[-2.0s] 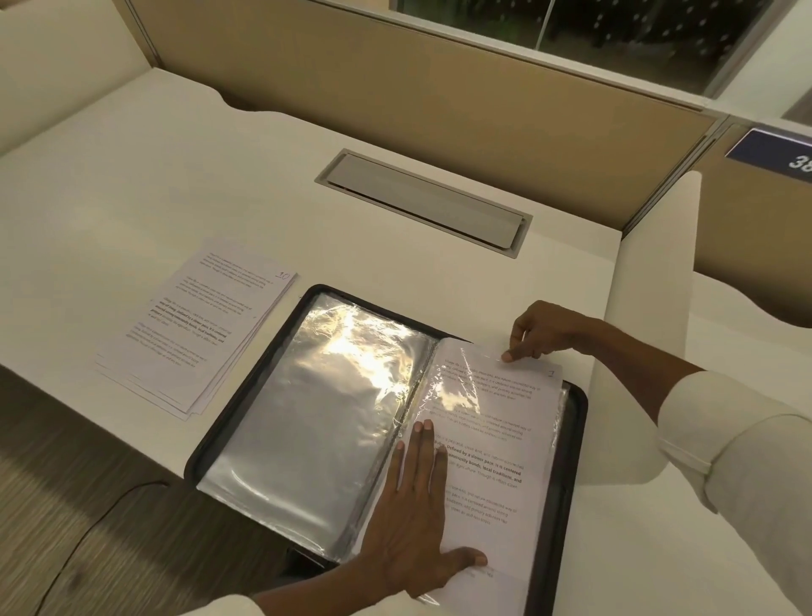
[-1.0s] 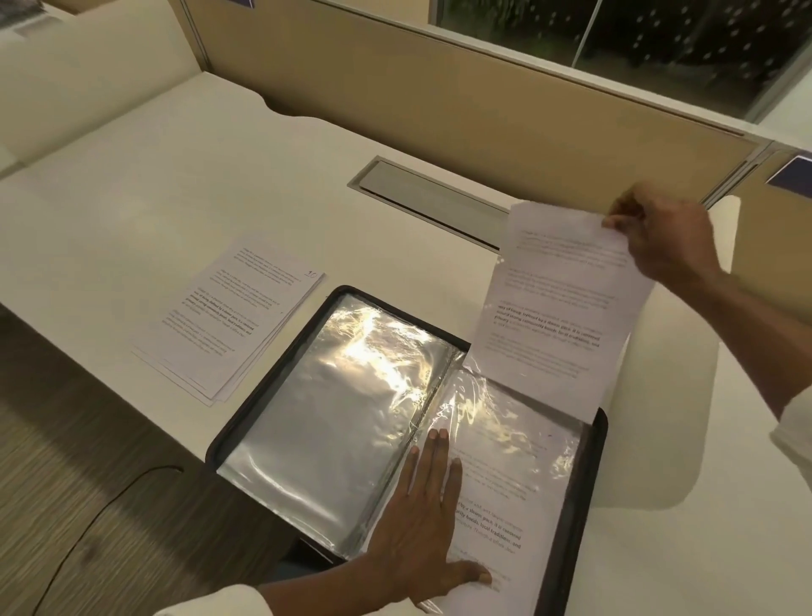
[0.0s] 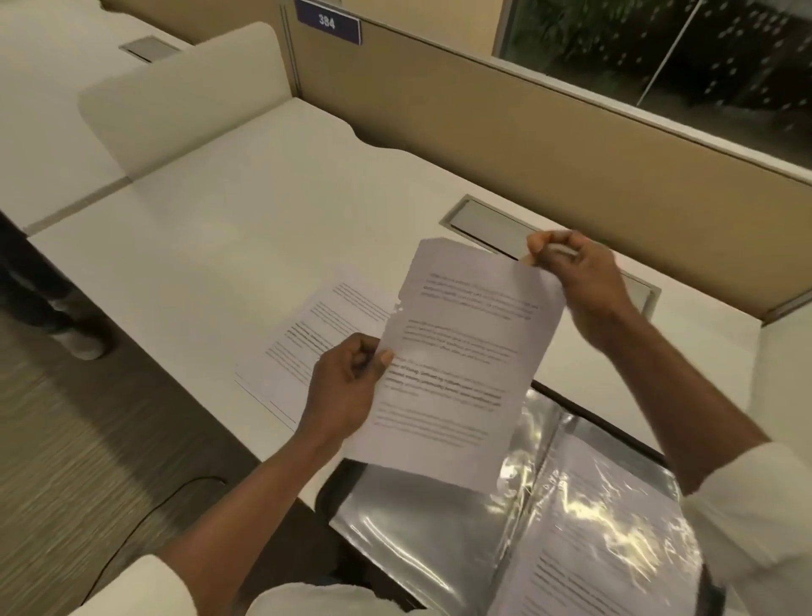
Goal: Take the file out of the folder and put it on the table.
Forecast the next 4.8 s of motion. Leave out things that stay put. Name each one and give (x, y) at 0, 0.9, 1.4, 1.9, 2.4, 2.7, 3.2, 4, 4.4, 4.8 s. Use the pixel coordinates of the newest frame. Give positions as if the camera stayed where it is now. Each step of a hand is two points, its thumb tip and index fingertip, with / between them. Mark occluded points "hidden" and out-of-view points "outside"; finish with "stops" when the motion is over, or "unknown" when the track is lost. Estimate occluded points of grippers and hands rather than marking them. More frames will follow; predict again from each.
printed paper sheet: (454, 362) (336, 346) stops
clear plastic sleeve: (603, 540) (603, 540) (603, 540) (603, 540) (603, 540) (613, 574) (609, 579) (642, 576) (624, 563) (481, 495)
left hand: (391, 352)/(391, 356) (299, 317)/(291, 320) (307, 326)/(290, 312) (484, 421)/(465, 408) (567, 540)/(553, 492) (566, 550)/(556, 487) (568, 548)/(557, 486) (709, 575)/(622, 511) (633, 493)/(607, 498) (494, 402)/(481, 399)
right hand: (526, 245)/(528, 246) (367, 364)/(380, 369) (382, 358)/(407, 354) (510, 405)/(516, 400) (614, 468)/(643, 447) (644, 487)/(680, 469) (696, 497)/(688, 487) (656, 464)/(682, 463) (641, 394)/(635, 390) (615, 447)/(634, 439)

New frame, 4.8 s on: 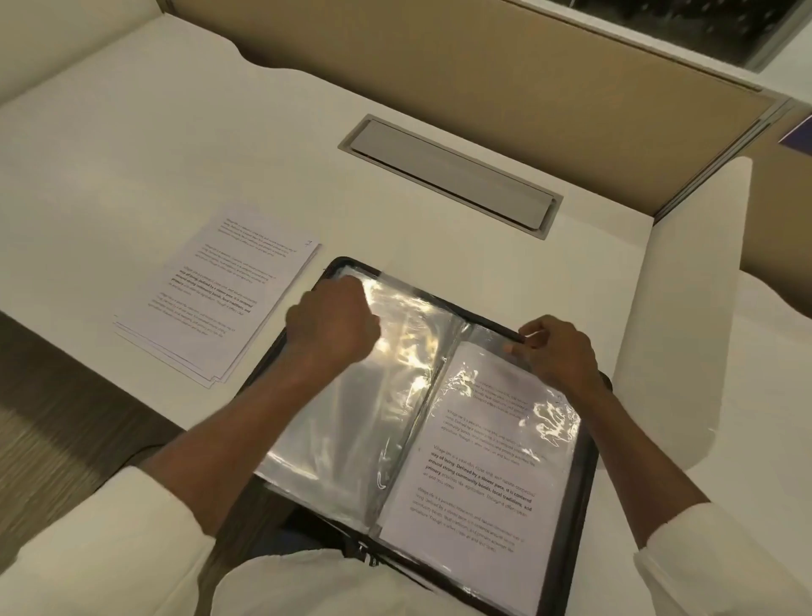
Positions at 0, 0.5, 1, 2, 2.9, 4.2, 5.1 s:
printed paper sheet: (485, 466) (485, 466) (485, 466) (485, 466) (485, 471) (540, 340) (546, 241)
clear plastic sleeve: (485, 460) (485, 460) (485, 460) (494, 461) (489, 458) (491, 466) (488, 444)
left hand: (369, 314)/(357, 313) (331, 336)/(306, 323) (334, 334)/(294, 329) (534, 402)/(515, 420) (579, 444)/(543, 434) (510, 522)/(488, 432) (477, 386)/(431, 342)
right hand: (501, 346)/(520, 337) (536, 383)/(565, 360) (560, 376)/(576, 367) (518, 330)/(528, 363) (530, 389)/(540, 381) (605, 260)/(599, 262) (649, 121)/(651, 121)

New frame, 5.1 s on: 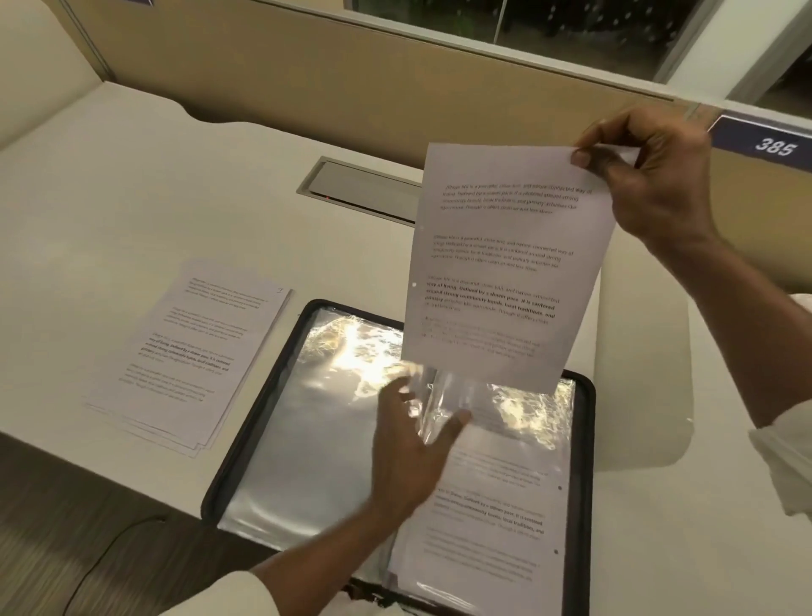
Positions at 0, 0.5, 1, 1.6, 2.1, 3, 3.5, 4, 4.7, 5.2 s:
printed paper sheet: (507, 267) (354, 320) (207, 327) (193, 343) (196, 350) stops
clear plastic sleeve: (488, 495) (488, 495) (488, 495) (488, 495) (488, 495) (488, 495) (488, 495) (489, 488) (479, 489) (342, 448)
left hand: (466, 414)/(415, 376) (284, 333)/(280, 342) (142, 328)/(136, 334) (142, 333)/(129, 338) (144, 347)/(110, 342) (411, 422)/(398, 399) (461, 466)/(437, 408) (465, 458)/(437, 408) (482, 435)/(464, 435) (325, 374)/(321, 384)
right hand: (580, 150)/(582, 148) (413, 220)/(418, 205) (274, 315)/(290, 306) (244, 345)/(259, 329) (246, 358)/(258, 339) (458, 395)/(475, 375) (505, 420)/(542, 384) (527, 425)/(566, 387) (501, 379)/(485, 381) (524, 411)/(547, 386)

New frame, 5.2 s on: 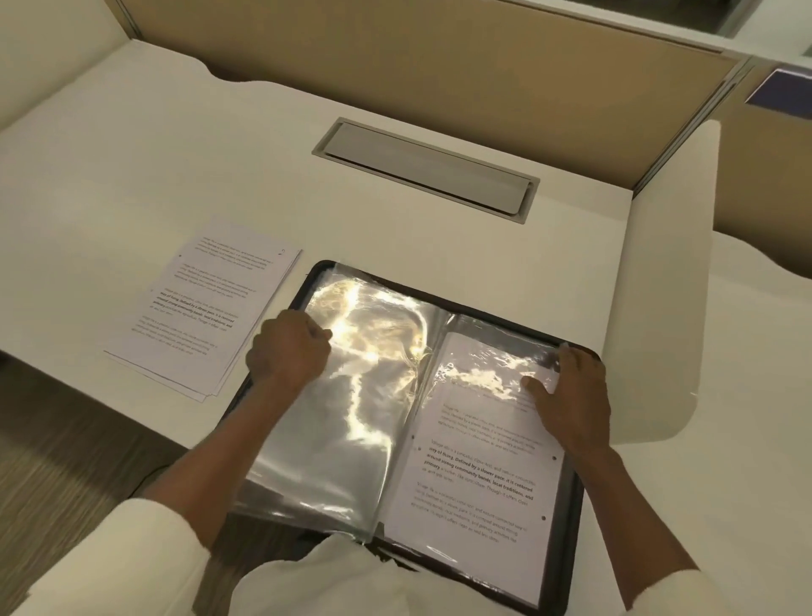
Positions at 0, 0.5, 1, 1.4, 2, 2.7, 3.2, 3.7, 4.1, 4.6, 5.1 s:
printed paper sheet: (477, 460) (477, 460) (477, 460) (477, 460) (477, 460) (482, 458) (493, 432) (524, 330) (546, 219) (490, 215) (328, 248)
clear plastic sleeve: (477, 453) (477, 453) (480, 449) (484, 450) (476, 450) (482, 445) (484, 452) (485, 452) (485, 448) (475, 425) (475, 425)
left hand: (326, 330)/(321, 340) (322, 330)/(302, 339) (396, 306)/(367, 316) (569, 401)/(509, 383) (544, 403)/(526, 395) (576, 421)/(529, 404) (519, 530)/(501, 427) (510, 534)/(496, 438) (508, 536)/(498, 443) (447, 351)/(401, 310) (269, 294)/(271, 289)
right hand: (525, 381)/(552, 358) (537, 379)/(559, 354) (528, 350)/(527, 352) (507, 347)/(517, 320) (515, 323)/(513, 349) (529, 372)/(538, 362) (542, 343)/(554, 343) (568, 249)/(579, 250) (618, 135)/(621, 135) (577, 102)/(587, 108) (380, 161)/(384, 155)

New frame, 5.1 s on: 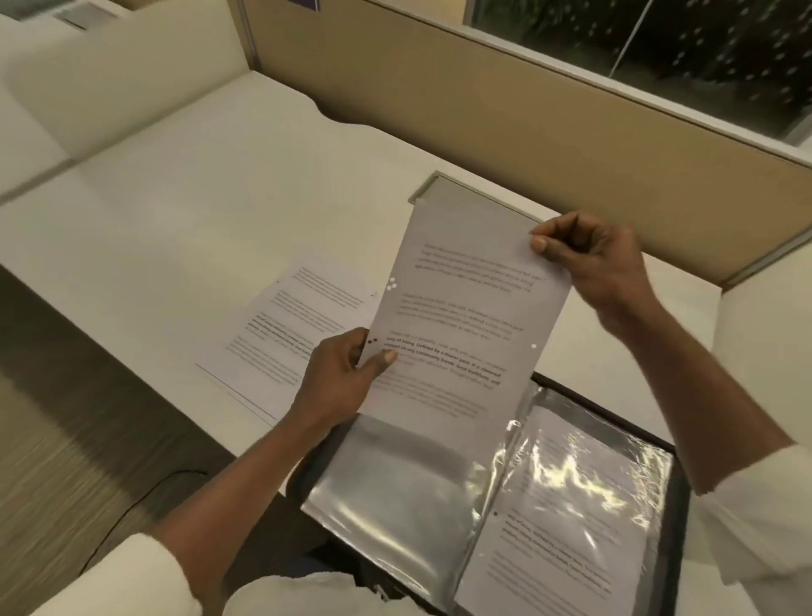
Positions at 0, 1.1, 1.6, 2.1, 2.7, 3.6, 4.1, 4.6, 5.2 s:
printed paper sheet: (463, 318) (300, 332) stops
clear plastic sleeve: (568, 514) (568, 514) (568, 514) (568, 514) (568, 514) (574, 533) (437, 455) (433, 451) (429, 445)
left hand: (396, 351)/(394, 344) (255, 320)/(241, 318) (275, 328)/(263, 313) (461, 417)/(446, 402) (544, 514)/(540, 470) (566, 489)/(555, 486) (431, 389)/(423, 397) (411, 387)/(396, 383) (622, 482)/(568, 469)
right hand: (530, 245)/(535, 239) (344, 339)/(368, 321) (367, 349)/(380, 327) (505, 428)/(517, 405) (579, 477)/(640, 449) (624, 433)/(624, 421) (599, 475)/(642, 439) (614, 469)/(645, 431) (611, 447)/(634, 443)

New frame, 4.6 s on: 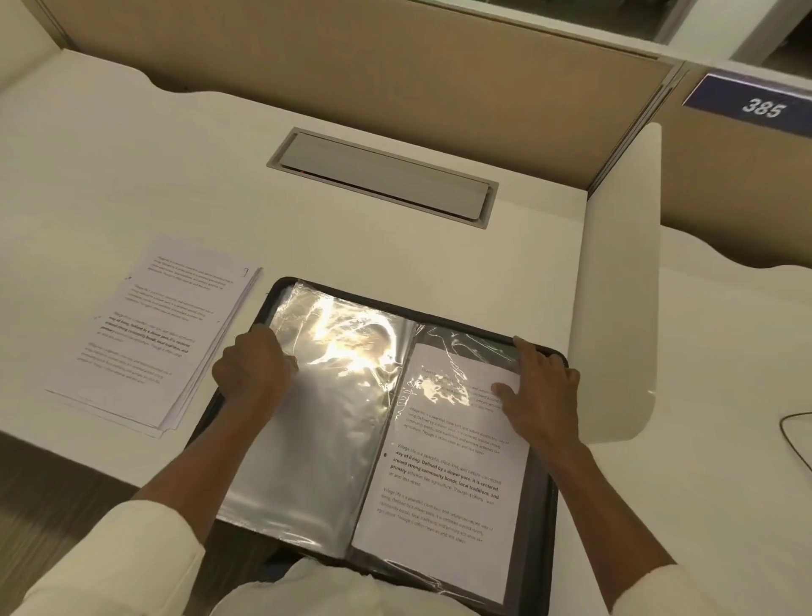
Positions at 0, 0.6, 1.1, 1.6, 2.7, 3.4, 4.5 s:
printed paper sheet: (447, 464) (447, 464) (447, 464) (447, 464) (471, 400) (505, 233) (359, 315)
clear plastic sleeve: (317, 413) (299, 409) stops
left hand: (284, 356)/(264, 356) (481, 394)/(439, 395) (518, 405)/(488, 427) (512, 408)/(496, 419) (492, 462)/(435, 377) (485, 483)/(447, 402) (217, 284)/(284, 316)
right hand: (494, 384)/(518, 341) (477, 364)/(496, 355) (485, 346)/(482, 350) (507, 377)/(499, 369) (509, 315)/(517, 312) (572, 147)/(578, 150) (442, 209)/(445, 201)

